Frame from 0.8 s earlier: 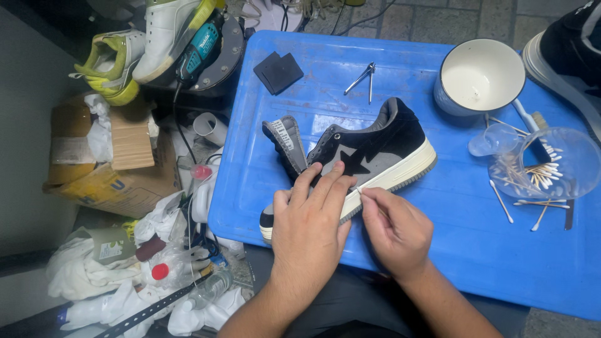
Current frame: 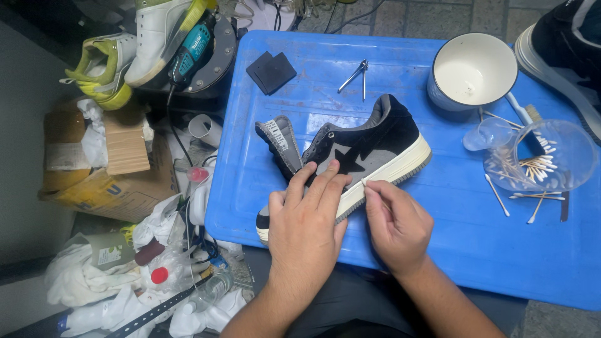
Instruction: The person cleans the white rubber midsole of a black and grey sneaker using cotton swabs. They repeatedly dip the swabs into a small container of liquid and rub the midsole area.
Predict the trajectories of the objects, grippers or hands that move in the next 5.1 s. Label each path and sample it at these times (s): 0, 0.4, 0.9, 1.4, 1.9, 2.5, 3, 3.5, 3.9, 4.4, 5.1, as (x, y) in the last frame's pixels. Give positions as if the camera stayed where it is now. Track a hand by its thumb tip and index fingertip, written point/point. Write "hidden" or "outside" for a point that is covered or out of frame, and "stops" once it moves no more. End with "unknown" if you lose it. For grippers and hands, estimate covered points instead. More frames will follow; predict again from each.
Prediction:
wooden cotton swab: (367, 188) (358, 193) (365, 190) (349, 200) (364, 191) (358, 194) (363, 191) (360, 196) (368, 191) (369, 189) (356, 196)
right hand: (367, 192)/(371, 183) (362, 196)/(364, 188) (364, 195)/(366, 187) (358, 201)/(361, 193) (364, 198)/(366, 189) (365, 196)/(367, 187) (364, 197)/(366, 189) (363, 199)/(364, 193) (370, 195)/(371, 188) (372, 198)/(374, 187) (363, 199)/(365, 190)

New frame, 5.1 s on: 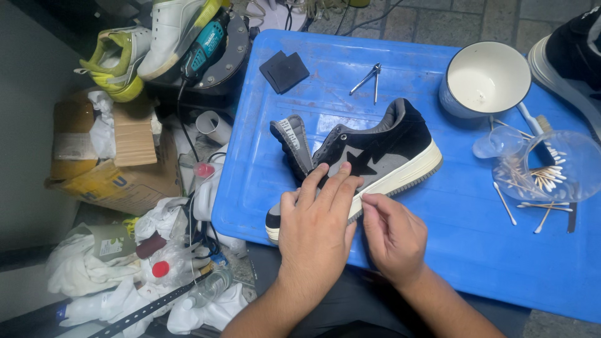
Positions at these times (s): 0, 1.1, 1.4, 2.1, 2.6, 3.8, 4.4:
wooden cotton swab: (363, 198) (382, 203) (387, 204) (363, 202) (383, 203) (361, 202) (397, 201)
right hand: (370, 201)/(372, 192) (371, 201)/(375, 192) (373, 200)/(375, 193) (367, 205)/(369, 196) (373, 199)/(376, 191) (365, 204)/(368, 195) (385, 194)/(387, 187)

